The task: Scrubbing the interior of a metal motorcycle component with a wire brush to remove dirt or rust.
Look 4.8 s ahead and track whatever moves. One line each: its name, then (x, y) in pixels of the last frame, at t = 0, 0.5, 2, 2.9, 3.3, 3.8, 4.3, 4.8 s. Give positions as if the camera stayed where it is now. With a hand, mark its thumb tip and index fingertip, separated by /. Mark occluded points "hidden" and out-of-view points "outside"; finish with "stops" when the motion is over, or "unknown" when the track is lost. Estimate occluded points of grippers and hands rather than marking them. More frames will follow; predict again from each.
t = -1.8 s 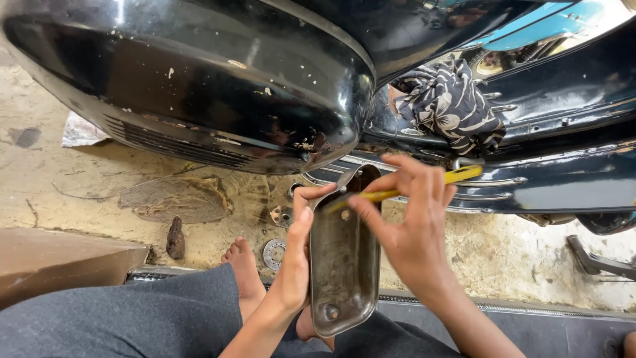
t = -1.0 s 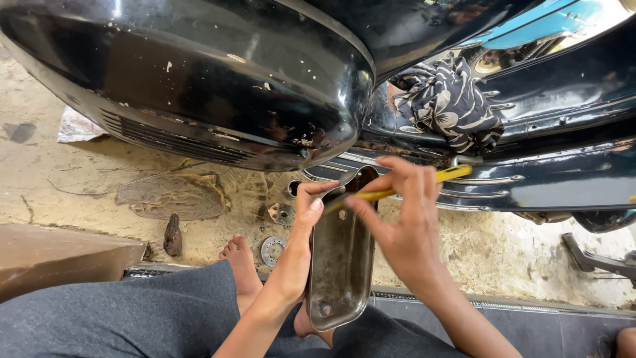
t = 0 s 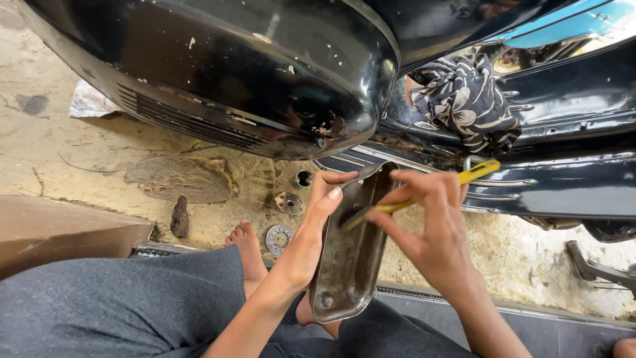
oblong metal cover: (352, 245) (356, 244) (348, 229) (345, 225) (357, 235) stops
yellow-handled wire brush: (417, 197) (405, 210) (382, 224) (395, 211) (410, 215) (417, 229) stops
left hand: (333, 194)/(356, 178) (339, 194)/(360, 180) (323, 187)/(345, 171) (310, 181)/(335, 162) (332, 193)/(352, 172) (334, 194)/(356, 172) stops
right hand: (368, 213)/(394, 168) (357, 236)/(371, 188) (341, 263)/(342, 218) (353, 247)/(359, 212) (406, 250)/(429, 208) (423, 253)/(440, 218) stops

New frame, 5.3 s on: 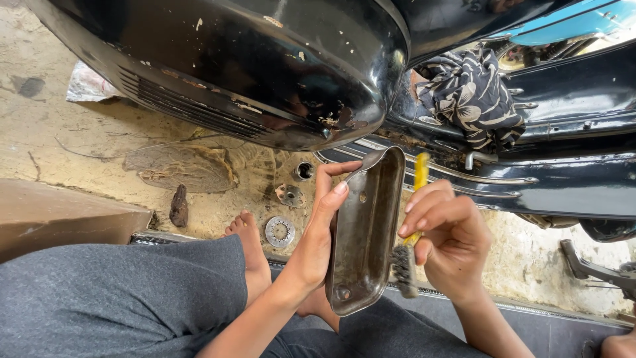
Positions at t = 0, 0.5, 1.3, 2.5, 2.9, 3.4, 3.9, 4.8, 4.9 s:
oblong metal cover: (363, 232) (358, 227) (350, 218) (357, 228) (354, 223) (356, 228) (352, 222) stops
yellow-handled wire brush: (414, 225) (400, 213) (385, 206) (411, 211) (415, 208) (388, 230) (407, 209) (393, 219) (405, 211)
left hand: (339, 188)/(361, 165) (328, 182)/(353, 163) (315, 176)/(341, 154) (330, 182)/(355, 161) (319, 174)/(348, 156) (324, 177)/(354, 162) (318, 173)/(348, 156) (324, 176)/(352, 158) (323, 174)/(350, 158)
right hand: (419, 264)/(424, 226) (357, 247)/(359, 246) (361, 238)/(355, 226) (376, 228)/(417, 167) (383, 222)/(432, 180) (357, 258)/(390, 208) (373, 224)/(414, 194) (366, 238)/(395, 200) (373, 222)/(412, 195)

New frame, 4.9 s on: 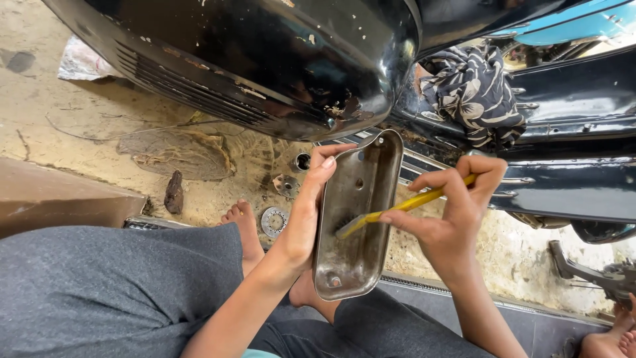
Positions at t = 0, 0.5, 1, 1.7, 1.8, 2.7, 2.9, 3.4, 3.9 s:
yellow-handled wire brush: (408, 205) (385, 221) (408, 208) (398, 214) (385, 222) (391, 217) (407, 206) (388, 223) (410, 202)
right hand: (376, 215)/(416, 189) (360, 241)/(389, 204) (380, 217)/(421, 203) (369, 232)/(411, 196) (359, 240)/(395, 197) (367, 237)/(401, 198) (376, 219)/(417, 190) (361, 239)/(394, 202) (383, 200)/(422, 188)

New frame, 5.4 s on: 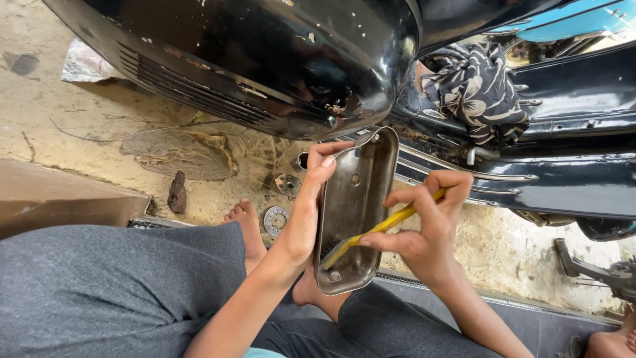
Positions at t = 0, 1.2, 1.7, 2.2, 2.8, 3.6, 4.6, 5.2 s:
yellow-handled wire brush: (386, 224) (403, 212) (389, 223) (404, 216) (407, 213) (391, 224) (396, 218) (386, 227)
right hand: (359, 243)/(392, 203) (376, 221)/(414, 196) (361, 235)/(394, 204) (375, 222)/(411, 203) (383, 218)/(418, 201) (370, 243)/(398, 208) (374, 223)/(405, 197) (363, 243)/(393, 205)

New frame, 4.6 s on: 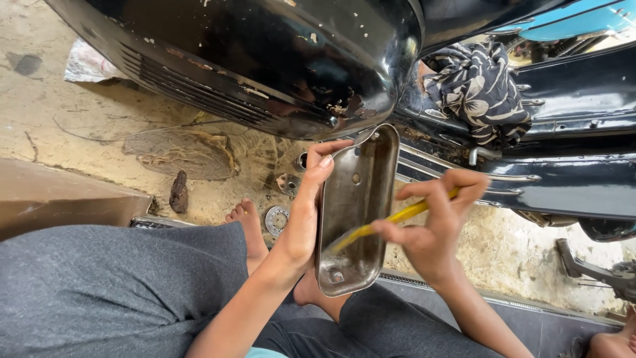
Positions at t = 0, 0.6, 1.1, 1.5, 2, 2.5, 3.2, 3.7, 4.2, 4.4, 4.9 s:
yellow-handled wire brush: (396, 218) (386, 227) (406, 210) (390, 219) (404, 207) (389, 223) (384, 223) (404, 208) (385, 223) (403, 209) (391, 216)
left hand: (327, 163)/(354, 145) (325, 165)/(353, 144) (327, 157)/(350, 139) (317, 156)/(338, 138) (330, 157)/(350, 137) stops
right hand: (373, 224)/(405, 196) (363, 243)/(393, 205) (379, 211)/(420, 197) (361, 224)/(398, 201) (376, 204)/(417, 189) (360, 233)/(399, 199) (353, 234)/(391, 201) (374, 211)/(415, 189) (356, 234)/(391, 204) (375, 208)/(415, 194) (363, 221)/(400, 196)

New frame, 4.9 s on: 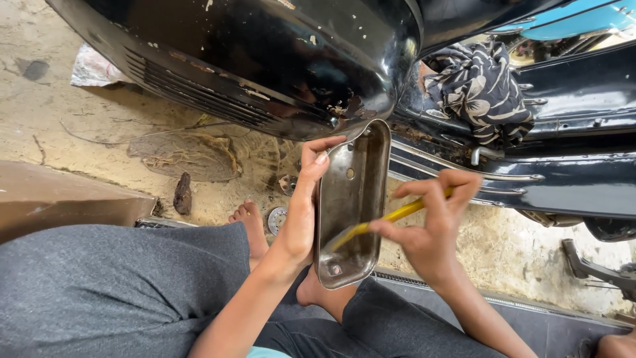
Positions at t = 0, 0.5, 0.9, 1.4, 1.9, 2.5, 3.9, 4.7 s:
yellow-handled wire brush: (392, 217) (393, 218) (383, 227) (402, 212) (385, 227) (384, 226) (386, 223) (403, 212)
left hand: (330, 159)/(348, 138) (327, 160)/(345, 139) (333, 162)/(353, 139) (333, 162)/(355, 141) (339, 164)/(359, 142) (329, 160)/(350, 140) (334, 163)/(354, 142) (342, 163)/(362, 143)
right hand: (364, 222)/(401, 197) (364, 224)/(402, 201) (356, 238)/(391, 210) (376, 212)/(416, 198) (357, 241)/(393, 204) (357, 238)/(391, 207) (359, 230)/(392, 204) (375, 210)/(416, 194)

